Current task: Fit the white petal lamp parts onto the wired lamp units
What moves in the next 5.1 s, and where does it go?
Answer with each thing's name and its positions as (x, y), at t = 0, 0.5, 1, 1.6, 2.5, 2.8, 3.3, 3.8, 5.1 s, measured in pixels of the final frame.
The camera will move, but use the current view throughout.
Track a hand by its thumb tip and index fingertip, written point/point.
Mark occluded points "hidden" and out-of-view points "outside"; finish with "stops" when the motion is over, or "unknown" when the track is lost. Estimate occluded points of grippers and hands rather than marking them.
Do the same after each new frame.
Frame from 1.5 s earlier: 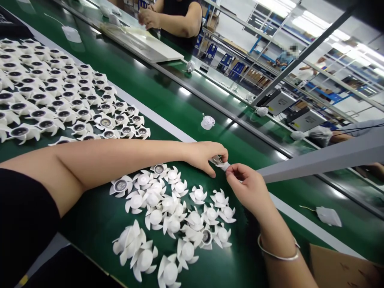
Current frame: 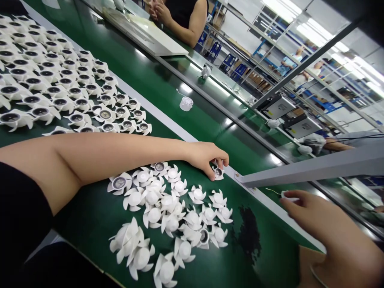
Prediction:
white petal rotor: (197, 194) (197, 194) (197, 194) (197, 194) (198, 194) (201, 183) (211, 177) (214, 183) (212, 182)
white wired lamp unit: (289, 198) (301, 190) (257, 175) (214, 172) (245, 146) stops
left hand: (212, 181)/(225, 168) (212, 180)/(225, 167) (221, 175)/(229, 163) (218, 170)/(221, 163) (198, 196)/(203, 191) (201, 185)/(205, 180) (210, 190)/(207, 178) (209, 190)/(215, 183) (208, 188)/(216, 180)
right hand: (277, 195)/(277, 197) (286, 180)/(293, 190) (251, 183)/(258, 174) (218, 177)/(216, 173) (236, 211)/(235, 220) (248, 219)/(254, 222) (243, 217)/(241, 223) (224, 187)/(223, 190) (283, 188)/(280, 190)

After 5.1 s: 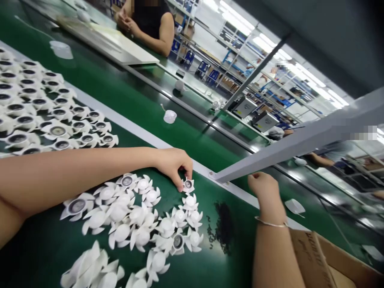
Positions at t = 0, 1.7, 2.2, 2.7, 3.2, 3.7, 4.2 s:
white petal rotor: (188, 185) (183, 177) (186, 179) (190, 177) hidden hidden hidden
white wired lamp unit: (295, 207) (285, 185) (267, 181) (253, 164) (192, 170) (190, 172) (209, 152)
left hand: (182, 192)/(190, 183) (182, 182)/(191, 179) (183, 187)/(192, 178) (193, 173)/(199, 163) (197, 162)/(196, 161) (193, 172)/(192, 163) (183, 191)/(195, 216)
right hand: (252, 179)/(250, 181) (265, 184)/(290, 187) (262, 177)/(267, 181) (238, 181)/(250, 160) (194, 182)/(192, 177) (192, 180)/(191, 175) (213, 186)/(209, 187)

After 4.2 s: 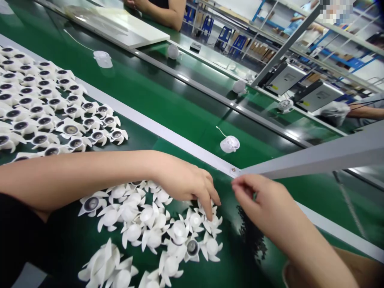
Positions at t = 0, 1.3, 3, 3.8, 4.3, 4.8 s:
white petal rotor: (208, 210) (205, 176) (204, 175) (204, 176) (202, 173) (201, 173)
white wired lamp unit: hidden (361, 216) (361, 216) (279, 200) (216, 187) (209, 169)
left hand: (196, 194)/(210, 226) (196, 183)/(209, 176) (199, 186)/(210, 176) (196, 186)/(208, 175) (194, 182)/(204, 172) (198, 176)/(217, 153)
right hand: (235, 188)/(230, 187) (220, 209)/(219, 215) (297, 187)/(302, 188) unknown

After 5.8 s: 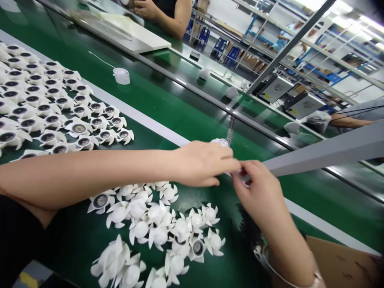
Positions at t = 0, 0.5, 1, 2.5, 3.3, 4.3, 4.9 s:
white petal rotor: (209, 214) (202, 196) (214, 173) (202, 183) stops
white wired lamp unit: (220, 144) (14, 27) stops
left hand: (217, 181)/(230, 174) (197, 195)/(205, 212) (214, 175)/(219, 175) (197, 191)/(211, 180) (194, 191)/(204, 181) (195, 193)/(211, 180) (199, 191)/(212, 177)
right hand: (235, 175)/(232, 169) (244, 217)/(244, 227) (241, 217)/(237, 222) (241, 212)/(236, 221) (203, 183)/(205, 187) (300, 179)/(295, 184) (285, 178)/(285, 178)

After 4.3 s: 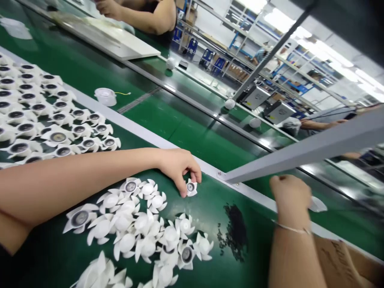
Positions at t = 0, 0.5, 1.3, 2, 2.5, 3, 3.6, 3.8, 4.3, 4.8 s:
white petal rotor: (157, 201) (157, 201) (157, 201) (157, 201) (157, 201) (157, 201) (163, 200) (173, 198) (189, 196) (196, 187)
white wired lamp unit: (317, 205) (317, 205) (303, 191) (263, 189) (192, 187) (190, 186) (210, 149) stops
left hand: (184, 199)/(199, 185) (187, 197)/(200, 182) (185, 196)/(201, 181) (191, 195)/(205, 178) (202, 169)/(198, 168) (195, 185)/(195, 173) (159, 207)/(167, 199) (168, 202)/(176, 197) (182, 187)/(196, 193) (190, 191)/(202, 193)
right hand: (278, 179)/(275, 184) (266, 178)/(266, 178) (276, 183)/(317, 202) unknown

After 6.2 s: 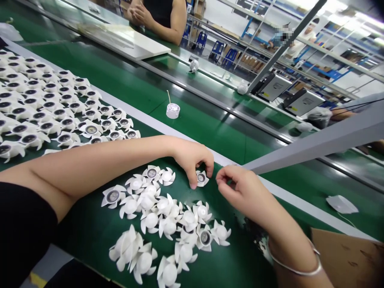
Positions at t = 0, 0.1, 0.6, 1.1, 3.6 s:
left hand: (195, 188)/(211, 179) (196, 188)/(206, 179) (195, 189)/(204, 180) (195, 190)/(204, 181) (193, 174)/(207, 168)
right hand: (223, 183)/(221, 187) (213, 182)/(211, 186) (203, 178)/(205, 180) (212, 187)/(204, 185) unknown

